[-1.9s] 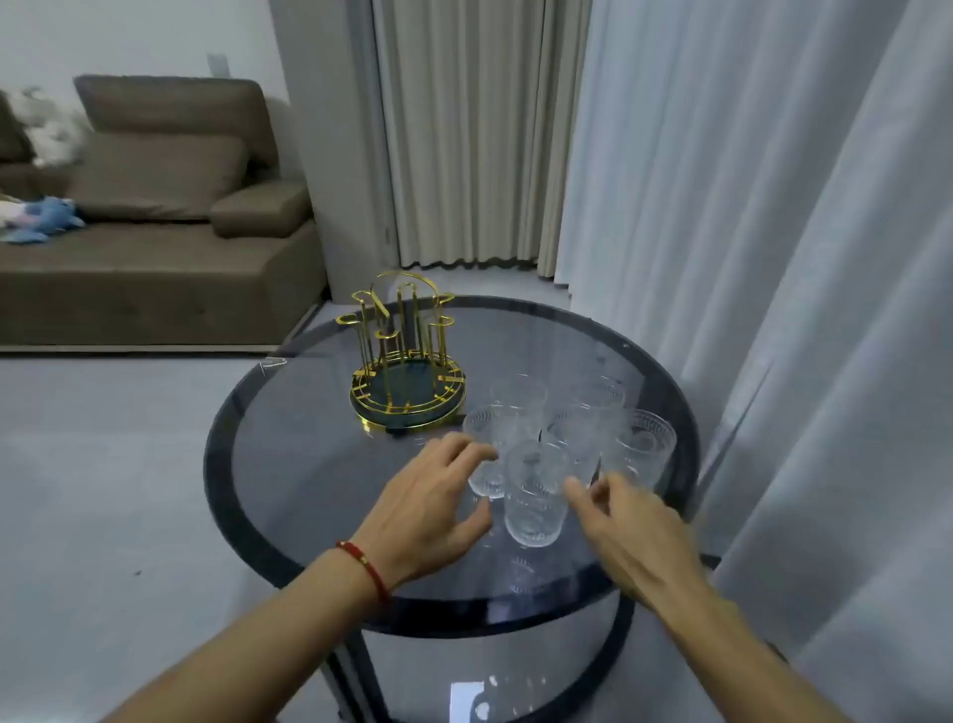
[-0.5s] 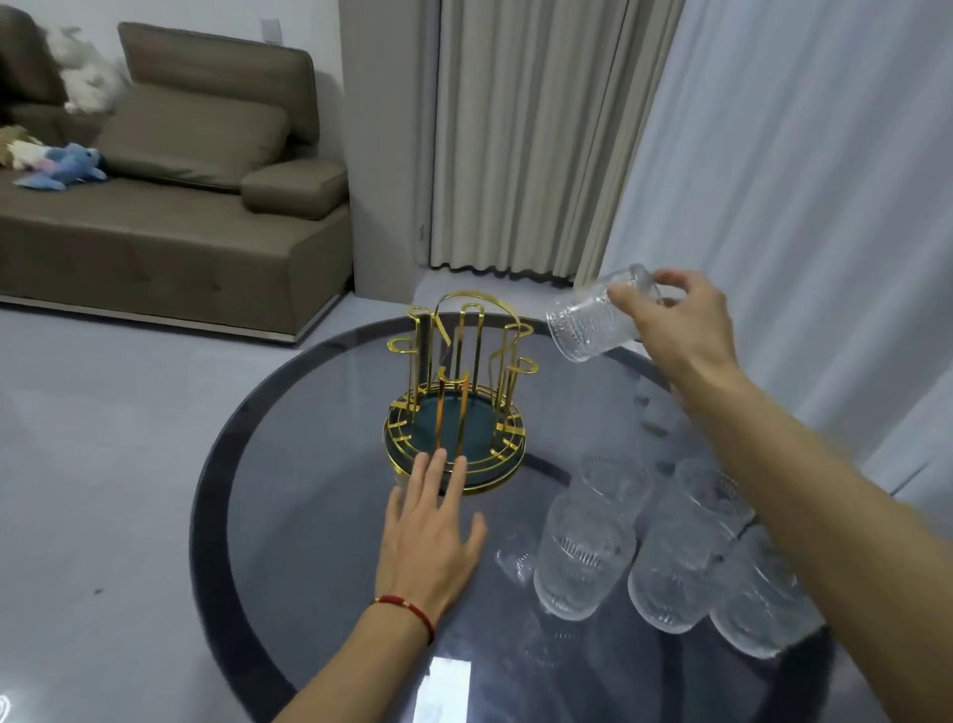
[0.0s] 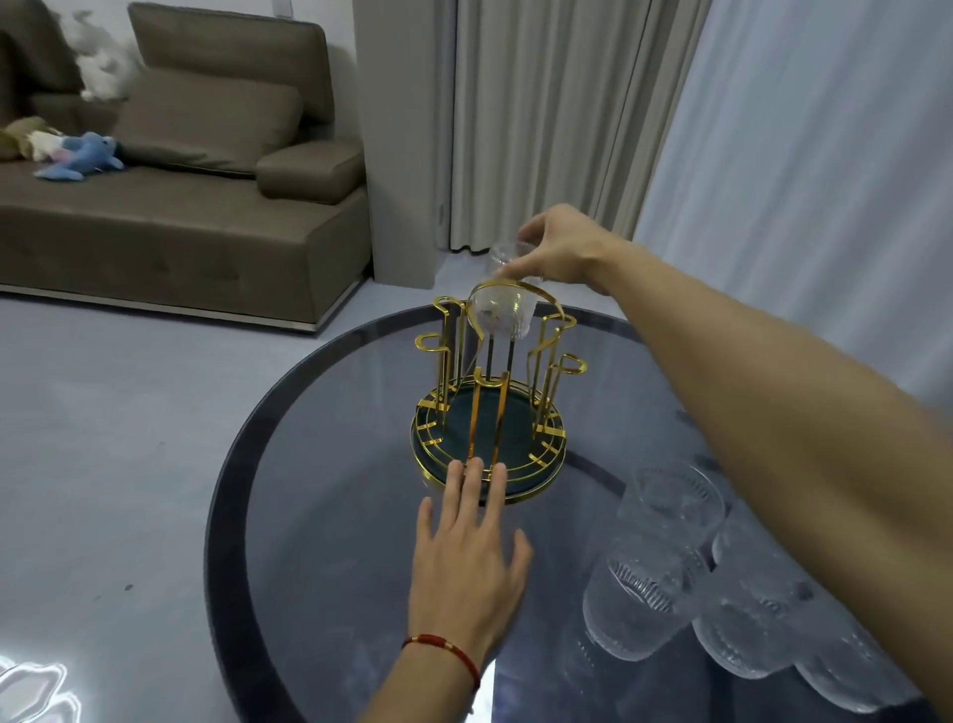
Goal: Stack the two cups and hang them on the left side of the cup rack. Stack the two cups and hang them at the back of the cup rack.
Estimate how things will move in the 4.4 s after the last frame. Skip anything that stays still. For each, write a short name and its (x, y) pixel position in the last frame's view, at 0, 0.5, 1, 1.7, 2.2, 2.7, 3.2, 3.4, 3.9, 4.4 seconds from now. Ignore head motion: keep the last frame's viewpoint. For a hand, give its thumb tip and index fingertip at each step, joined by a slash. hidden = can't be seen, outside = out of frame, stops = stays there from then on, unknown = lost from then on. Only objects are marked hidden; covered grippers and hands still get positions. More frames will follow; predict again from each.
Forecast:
clear ribbed glass cup: (506, 292) (502, 330) stops
clear ribbed glass cup: (643, 592) (643, 592) (643, 592) (633, 589) (577, 547) (692, 419) (505, 206) (450, 237) (450, 330) (446, 343)
left hand: (522, 523)/(496, 458) (521, 521)/(497, 457) (516, 530)/(503, 463) (680, 636)/(619, 515) (553, 522)/(557, 500) (522, 537)/(496, 467) (535, 540)/(506, 464) (533, 540)/(509, 467) (527, 541)/(507, 474) (522, 540)/(505, 475)
right hand: (495, 280)/(519, 245) (500, 328)/(489, 287) (639, 432)/(637, 416) (638, 637)/(680, 539) (644, 577)/(637, 490) (731, 414)/(771, 362) (512, 166)/(553, 134) (437, 199)/(467, 163) (425, 317)/(441, 269) (444, 322)/(446, 268)

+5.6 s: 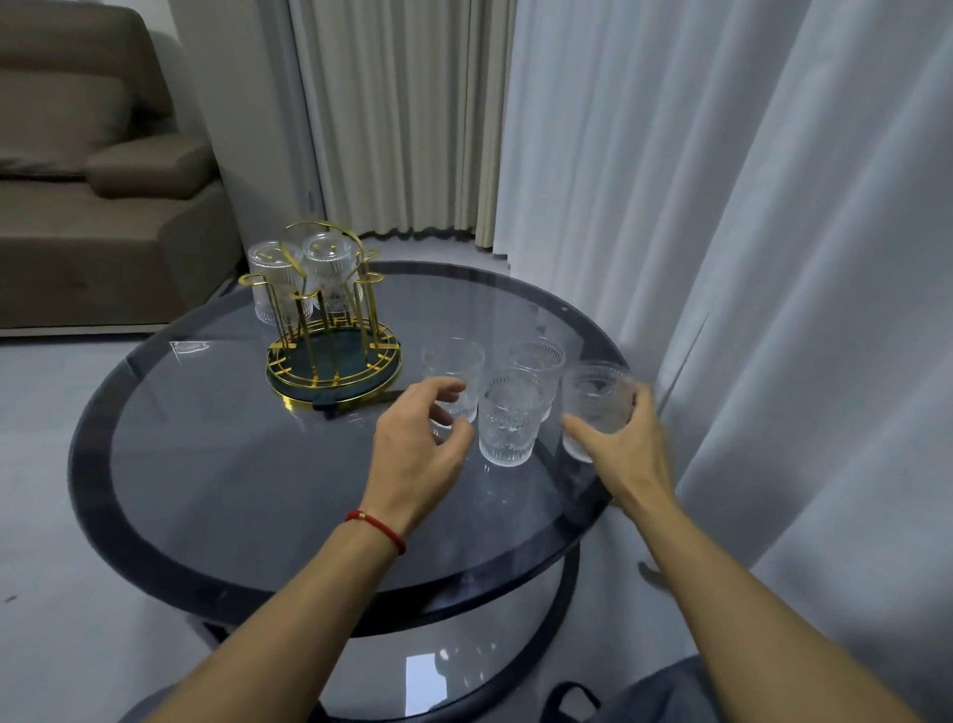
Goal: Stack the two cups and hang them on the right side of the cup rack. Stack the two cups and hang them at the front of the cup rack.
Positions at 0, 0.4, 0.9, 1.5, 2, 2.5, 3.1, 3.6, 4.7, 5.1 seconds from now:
clear ribbed glass cup: (596, 408) (486, 404) (420, 341) (401, 224) (373, 255) (369, 279) stops
clear ribbed glass cup: (454, 376) (454, 376) (454, 376) (454, 376) (454, 376) (454, 376) (454, 376) (387, 380) (361, 316) (256, 245)
left hand: (462, 413)/(463, 383) (493, 396)/(467, 339) (361, 362)/(379, 350) (374, 417)/(345, 369) (372, 415)/(346, 369) (372, 415)/(346, 370) (374, 422)/(354, 374) (403, 381)/(374, 337) (345, 414)/(326, 372) (342, 419)/(327, 373)
right hand: (562, 415)/(614, 381) (456, 449)/(481, 339) (427, 332)/(452, 286) (398, 203)/(431, 180) (369, 252)/(375, 210) (364, 279)/(368, 234) (421, 387)/(467, 351) (378, 419)/(388, 328) (360, 303)/(392, 256) (227, 217)/(265, 170)

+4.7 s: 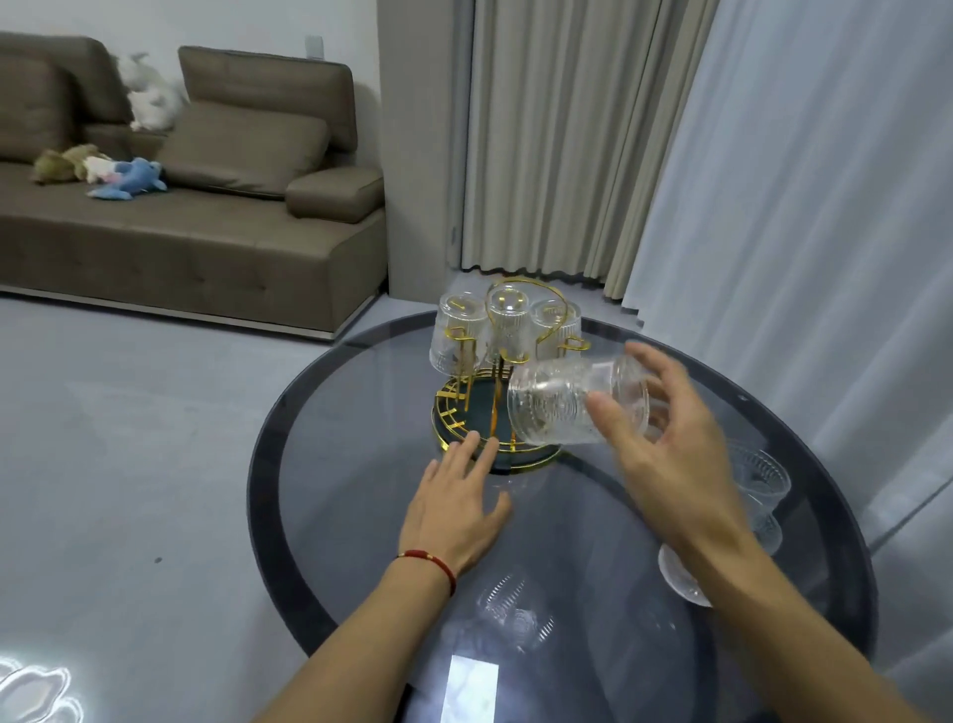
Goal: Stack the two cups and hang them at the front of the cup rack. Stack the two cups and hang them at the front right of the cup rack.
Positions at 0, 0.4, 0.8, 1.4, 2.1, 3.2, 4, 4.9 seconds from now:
clear ribbed glass cup: (576, 400) (472, 302) (462, 351) (456, 370) stops
clear ribbed glass cup: (700, 564) (700, 564) (700, 564) (700, 564) (700, 564) (635, 508) (593, 336) (558, 377)
left hand: (506, 485)/(490, 432) (500, 489)/(491, 434) (497, 491)/(491, 439) (493, 489)/(489, 439) (588, 530)/(597, 479) (611, 478)/(608, 457) (534, 494)/(513, 437) (532, 499)/(511, 439)
right hand: (590, 391)/(627, 339) (457, 273)/(495, 226) (441, 323)/(477, 302) (433, 334)/(492, 305) (690, 494)/(709, 459) (656, 492)/(653, 466) (584, 321)/(629, 277) (531, 365)/(576, 317)

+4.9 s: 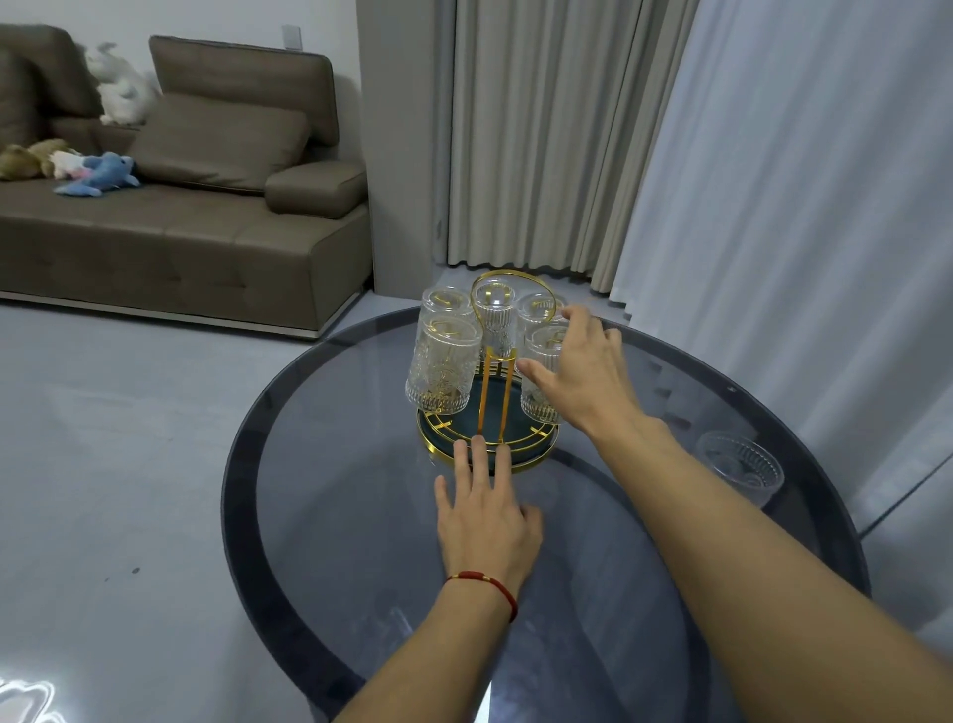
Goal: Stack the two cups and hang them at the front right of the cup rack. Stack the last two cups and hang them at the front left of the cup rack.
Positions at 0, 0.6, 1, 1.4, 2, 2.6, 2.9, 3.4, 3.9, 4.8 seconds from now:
clear ribbed glass cup: (736, 473) (736, 473) (716, 489) (584, 513) (547, 352) (496, 368) (490, 381) (488, 391) stops
left hand: (522, 498)/(499, 437) (556, 509)/(554, 456) (549, 506)/(547, 478) (585, 472)/(560, 462) (509, 494)/(486, 429) (526, 498)/(501, 442) (520, 498)/(499, 443) (513, 493)/(496, 444) (506, 491)/(487, 444) (507, 489)/(486, 444)
right hand: (518, 359)/(564, 309) (697, 513)/(779, 473) (675, 491)/(730, 479) (557, 568)/(593, 456) (553, 335)/(592, 277) (476, 328)/(504, 296) (468, 347)/(493, 325) (599, 340)/(596, 317) (527, 367)/(544, 318) (578, 353)/(564, 339)

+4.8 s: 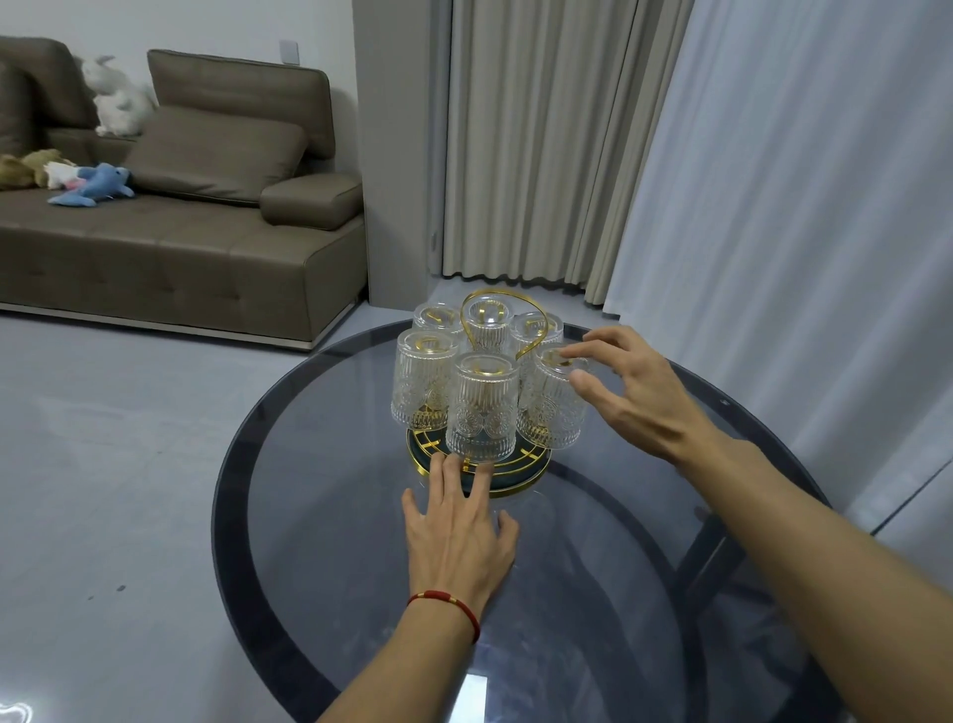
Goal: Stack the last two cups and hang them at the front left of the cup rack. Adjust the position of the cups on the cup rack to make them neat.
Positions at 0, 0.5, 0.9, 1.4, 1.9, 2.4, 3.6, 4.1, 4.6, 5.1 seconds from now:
clear ribbed glass cup: (487, 326) (487, 326) (487, 326) (487, 326) (487, 326) (487, 326) (485, 321) (485, 320) (480, 315) (445, 301)
clear ribbed glass cup: (536, 331) (536, 331) (539, 332) (548, 330) (548, 330) (548, 328) (515, 316) stops
left hand: (502, 504)/(481, 459) (500, 505)/(482, 458) (499, 507)/(482, 462) (499, 506)/(482, 462) (499, 506)/(482, 461) (500, 506)/(483, 462) (498, 513)/(485, 469) (499, 511)/(486, 466) (498, 515)/(487, 471) (496, 523)/(487, 474)
right hand: (573, 368)/(559, 354) (567, 319)/(555, 308) (564, 288)/(531, 330) (571, 290)/(545, 328) (576, 294)/(554, 327) (573, 296)/(554, 327) (486, 239)/(490, 312) (490, 239)/(494, 300) (490, 238)/(489, 287) (449, 292)/(444, 317)

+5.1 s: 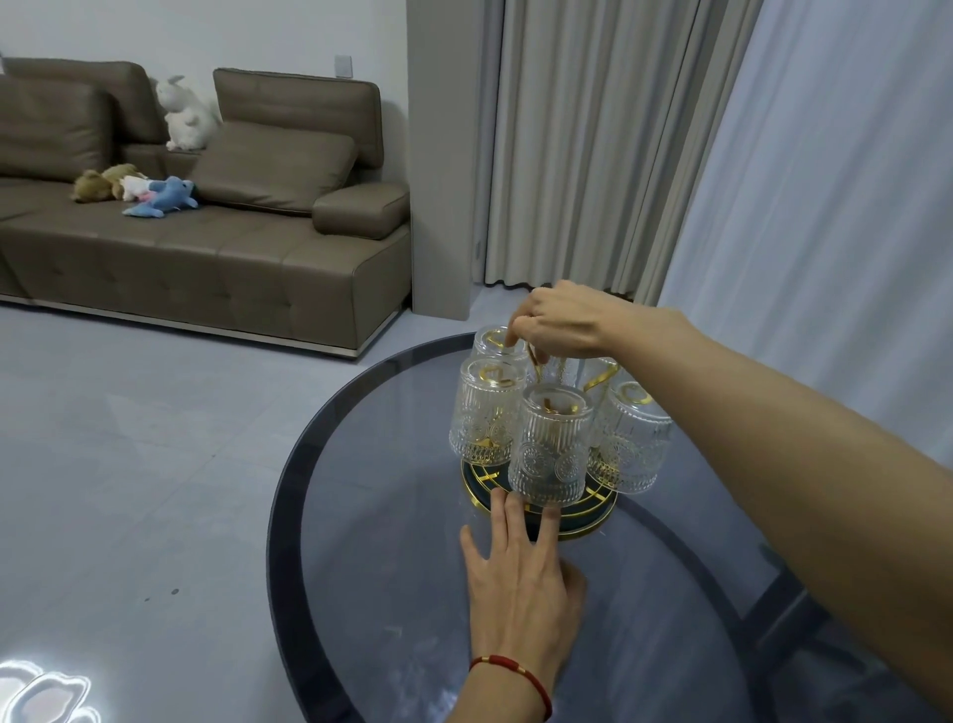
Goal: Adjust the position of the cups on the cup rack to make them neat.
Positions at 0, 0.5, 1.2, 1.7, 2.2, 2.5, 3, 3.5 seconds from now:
left hand: (561, 572)/(550, 516) (561, 574)/(550, 517) (563, 574)/(552, 516) (563, 563)/(548, 508) (561, 552)/(545, 498) (564, 555)/(547, 501) (559, 566)/(546, 511) (555, 573)/(547, 513)
right hand: (516, 319)/(507, 343) (521, 309)/(514, 335) (520, 309)/(519, 329) (470, 367)/(521, 370) (462, 391)/(516, 390) (461, 395)/(517, 391) (490, 416)/(514, 343) (532, 443)/(543, 369)

